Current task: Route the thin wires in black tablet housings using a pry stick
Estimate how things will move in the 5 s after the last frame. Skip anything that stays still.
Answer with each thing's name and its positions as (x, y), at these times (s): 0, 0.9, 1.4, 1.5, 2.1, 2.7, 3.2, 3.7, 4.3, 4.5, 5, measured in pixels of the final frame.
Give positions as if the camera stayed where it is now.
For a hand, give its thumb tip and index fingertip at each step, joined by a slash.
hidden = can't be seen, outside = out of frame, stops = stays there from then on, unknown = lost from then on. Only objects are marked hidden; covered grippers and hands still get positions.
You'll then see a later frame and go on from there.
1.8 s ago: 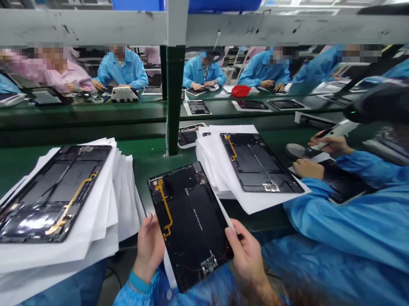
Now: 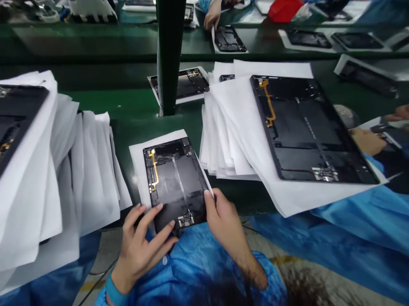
black tablet housing: (176, 185) (171, 173) (169, 170) stops
white foam sheet: (169, 177) (166, 167) stops
black pry stick: hidden (204, 199) (200, 203) (200, 203) (198, 211) (198, 215) (200, 213) (201, 210) stops
left hand: (168, 228)/(169, 219) (174, 214)/(179, 208) (175, 214)/(182, 205) (176, 213)/(183, 204) (176, 214)/(184, 206) (178, 214)/(184, 205) (182, 212)/(188, 201) (183, 211)/(189, 198) (189, 215)/(190, 199) (189, 214)/(190, 200) (176, 212)/(186, 201)
right hand: (206, 191)/(210, 205) (201, 199)/(196, 193) (192, 201)/(188, 198) (192, 200)/(188, 199) (194, 207)/(187, 206) (195, 208)/(187, 203) (196, 204)/(190, 197) (196, 200)/(191, 195) (199, 199)/(193, 196) stops

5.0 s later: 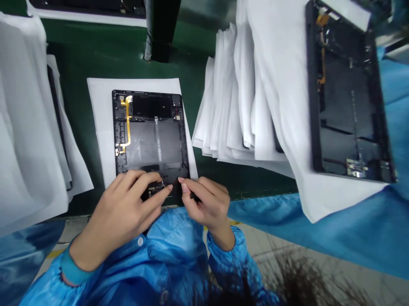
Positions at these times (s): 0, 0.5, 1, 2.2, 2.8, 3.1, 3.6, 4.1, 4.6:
black pry stick: (192, 196) (216, 191) (196, 196) (190, 194) (190, 195) (196, 195) (193, 193) (193, 187) (194, 187)
left hand: (156, 198)/(171, 186) (153, 201)/(162, 192) (154, 199)/(164, 192) (156, 200)/(163, 191) (156, 199)/(163, 190) (156, 198)/(165, 190) (156, 197)/(165, 190) (155, 197)/(167, 188) (157, 198)/(168, 186)
right hand: (186, 184)/(178, 182) (228, 194)/(200, 179) (183, 193)/(176, 193) (178, 191)/(172, 191) (178, 191)/(172, 194) (184, 190)/(177, 192) (181, 190)/(175, 191) (183, 185)/(177, 187) (185, 185)/(178, 186)

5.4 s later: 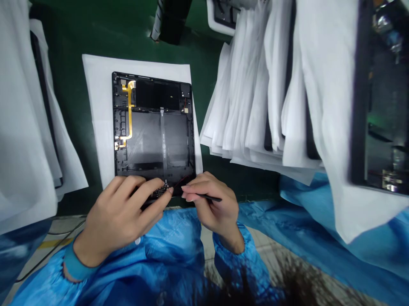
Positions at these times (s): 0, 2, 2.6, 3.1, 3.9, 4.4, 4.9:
black pry stick: (201, 196) (200, 182) (207, 176) (211, 171) (221, 175) (215, 181) (214, 181)
left hand: (159, 199)/(171, 191) (157, 199)/(167, 193) (159, 197)/(169, 191) (161, 196)/(175, 185) (164, 194)/(184, 179) stops
right hand: (188, 191)/(182, 193) (186, 183)/(185, 190) (199, 174)/(196, 185) (205, 168)/(204, 177) (211, 172)/(207, 178) (204, 179)/(200, 186) (202, 177)/(198, 183)

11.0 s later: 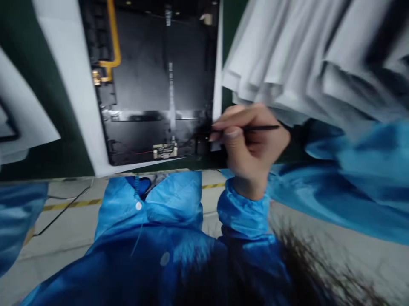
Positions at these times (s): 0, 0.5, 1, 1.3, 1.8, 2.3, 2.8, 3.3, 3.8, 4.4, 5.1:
black pry stick: (246, 129) (256, 124) (255, 137) (248, 144) (263, 118) (261, 113) (261, 116) (279, 121) (157, 154) (165, 157) (167, 156)
right hand: (230, 128)/(220, 135) (233, 122)/(226, 131) (227, 138)/(225, 142) (213, 148)/(214, 147) (233, 118)/(227, 121) (232, 111)/(223, 116) (234, 112)/(223, 119) (266, 111)/(238, 119) (139, 152)/(132, 152) (147, 152)/(137, 161) (149, 153)/(143, 161)

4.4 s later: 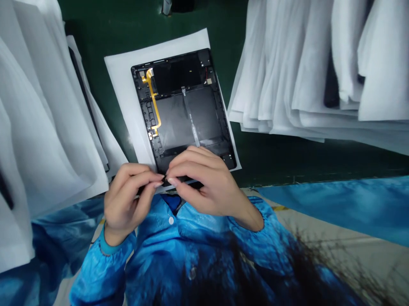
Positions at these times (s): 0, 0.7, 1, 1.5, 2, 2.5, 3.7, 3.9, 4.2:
black pry stick: (187, 180) (188, 180) (189, 180) (189, 180) (188, 181) (188, 181) (186, 182) (183, 184) (177, 184)
left hand: (157, 181)/(163, 175) (161, 179)/(168, 176) (163, 181)/(168, 177) (164, 181)/(168, 177) (162, 183)/(167, 180) (164, 184)/(168, 181) (150, 176)/(150, 176) (149, 175)/(148, 174) (144, 175)/(147, 174)
right hand: (175, 177)/(169, 184) (177, 178)/(173, 184) (178, 179)/(174, 185) (178, 179)/(174, 185) (177, 179)/(173, 185) (178, 179)/(174, 186) (176, 178)/(171, 184) (171, 177)/(167, 183) (165, 178)/(165, 184)

